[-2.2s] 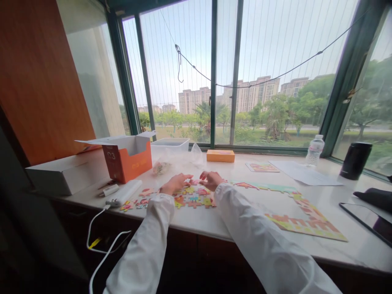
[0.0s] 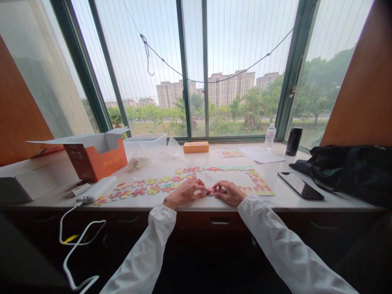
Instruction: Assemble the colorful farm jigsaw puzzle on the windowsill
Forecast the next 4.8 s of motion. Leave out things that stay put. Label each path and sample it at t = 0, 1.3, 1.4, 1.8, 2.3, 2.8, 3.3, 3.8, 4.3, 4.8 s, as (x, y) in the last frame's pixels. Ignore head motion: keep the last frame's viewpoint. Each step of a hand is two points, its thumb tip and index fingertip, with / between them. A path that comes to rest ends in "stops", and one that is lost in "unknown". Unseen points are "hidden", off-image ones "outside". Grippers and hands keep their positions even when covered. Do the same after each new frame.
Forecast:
yellow puzzle piece: hidden hidden hidden hidden (179, 173) (184, 167) (207, 180) (207, 185) (207, 187) (207, 188)
left hand: (206, 194)/(211, 193) (206, 197)/(207, 195) (205, 196)/(206, 193) (179, 175)/(179, 169) (175, 176)/(178, 168) (181, 171)/(183, 165) (204, 183)/(205, 176) (206, 184)/(207, 180) (207, 187)/(206, 181) (206, 186)/(204, 185)
right hand: (214, 194)/(213, 191) (212, 194)/(211, 194) (211, 193)/(209, 191) (194, 176)/(193, 173) unknown

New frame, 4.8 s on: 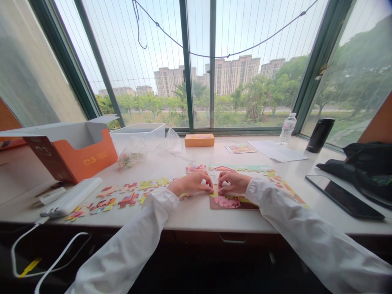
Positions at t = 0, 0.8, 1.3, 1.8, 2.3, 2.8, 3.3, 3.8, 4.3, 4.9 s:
pink patterned puzzle piece: hidden (190, 170) (190, 167) (215, 177) (214, 184) stops
red and pink puzzle piece: hidden hidden hidden hidden hidden hidden (201, 169) (199, 169) (212, 170) (213, 174)
left hand: (215, 193)/(213, 191) (187, 173)/(188, 166) (189, 173)/(189, 165) (213, 183)/(214, 178) (214, 186)/(215, 183) (214, 184)/(215, 181) (197, 171)/(197, 164) (198, 171)/(200, 164) (209, 175)/(213, 170) (213, 180)/(213, 171)
right hand: (218, 195)/(219, 191) (194, 174)/(196, 170) (193, 171)/(196, 165) (217, 181)/(218, 176) (217, 184)/(216, 182) (218, 183)/(216, 181) (212, 173)/(210, 168) (205, 171)/(205, 166) (217, 176)/(216, 170) (216, 176)/(214, 172)

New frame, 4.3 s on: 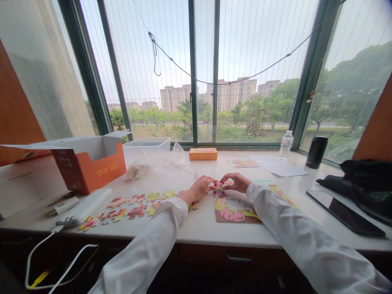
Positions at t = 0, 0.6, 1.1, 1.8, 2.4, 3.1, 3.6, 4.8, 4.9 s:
left hand: (214, 188)/(218, 183) (218, 194)/(218, 184) (218, 194)/(220, 187) (219, 194)/(220, 188) (220, 194)/(221, 189) (220, 194)/(220, 188) (220, 193)/(221, 188) (171, 192)/(172, 187) (165, 193)/(167, 188)
right hand: (222, 189)/(220, 184) (221, 190)/(219, 185) (221, 188)/(218, 185) (222, 188)/(220, 187) (222, 188)/(219, 187) (224, 185)/(218, 186) (223, 183)/(219, 182) (198, 192)/(198, 187) (195, 193)/(194, 186)

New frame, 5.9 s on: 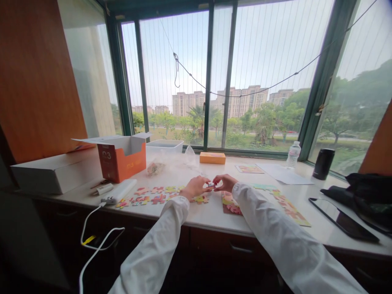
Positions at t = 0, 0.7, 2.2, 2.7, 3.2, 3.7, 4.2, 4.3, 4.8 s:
red and green puzzle piece: (211, 186) (232, 186) (234, 185) (228, 184) stops
red striped puzzle piece: hidden hidden hidden hidden (196, 189) (219, 180) (246, 188) stops
left hand: (211, 191)/(211, 183) (227, 185)/(230, 184) (232, 186)/(232, 185) (202, 181)/(202, 178) (194, 192)/(194, 187) (218, 183)/(217, 179) (243, 188)/(245, 186) stops
right hand: (214, 191)/(213, 185) (238, 190)/(234, 187) (238, 187)/(237, 187) (233, 185)/(231, 184) (200, 194)/(198, 187) (223, 184)/(220, 180) (249, 188)/(246, 186) stops

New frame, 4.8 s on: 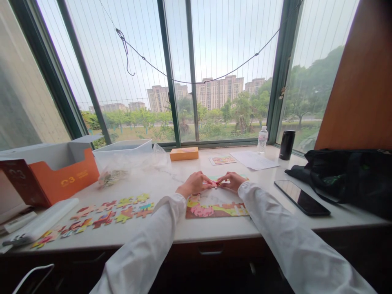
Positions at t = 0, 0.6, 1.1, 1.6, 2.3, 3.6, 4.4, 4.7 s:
yellow-green puzzle piece: hidden hidden hidden hidden (141, 201) (217, 176) (224, 182) (223, 183)
left hand: (213, 187)/(213, 184) (211, 186)/(214, 187) (204, 184)/(214, 184) (188, 176)/(196, 174) (134, 205)/(140, 196) (216, 181)/(214, 176) (210, 185)/(223, 185) (213, 186)/(224, 185)
right hand: (220, 186)/(216, 183) (219, 185)/(217, 185) (220, 182)/(219, 183) (216, 176)/(216, 177) (147, 204)/(148, 196) (221, 181)/(220, 176) (229, 188)/(225, 184) (228, 187)/(224, 184)

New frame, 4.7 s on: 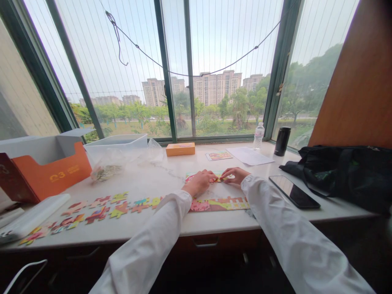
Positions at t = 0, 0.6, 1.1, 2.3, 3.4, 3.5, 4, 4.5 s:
yellow-green puzzle piece: hidden hidden hidden (120, 201) (124, 198) (126, 199) (135, 186) (217, 172)
left hand: (209, 181)/(219, 180) (210, 181)/(220, 180) (212, 181)/(220, 182) (111, 206)/(120, 197) (115, 205)/(122, 194) (116, 205)/(122, 195) (130, 192)/(134, 182) (215, 175)/(217, 170)
right hand: (224, 182)/(220, 179) (226, 175)/(225, 175) (225, 177)/(224, 177) (126, 204)/(125, 198) (131, 200)/(131, 194) (132, 200)/(132, 194) (141, 188)/(141, 184) (222, 173)/(221, 171)

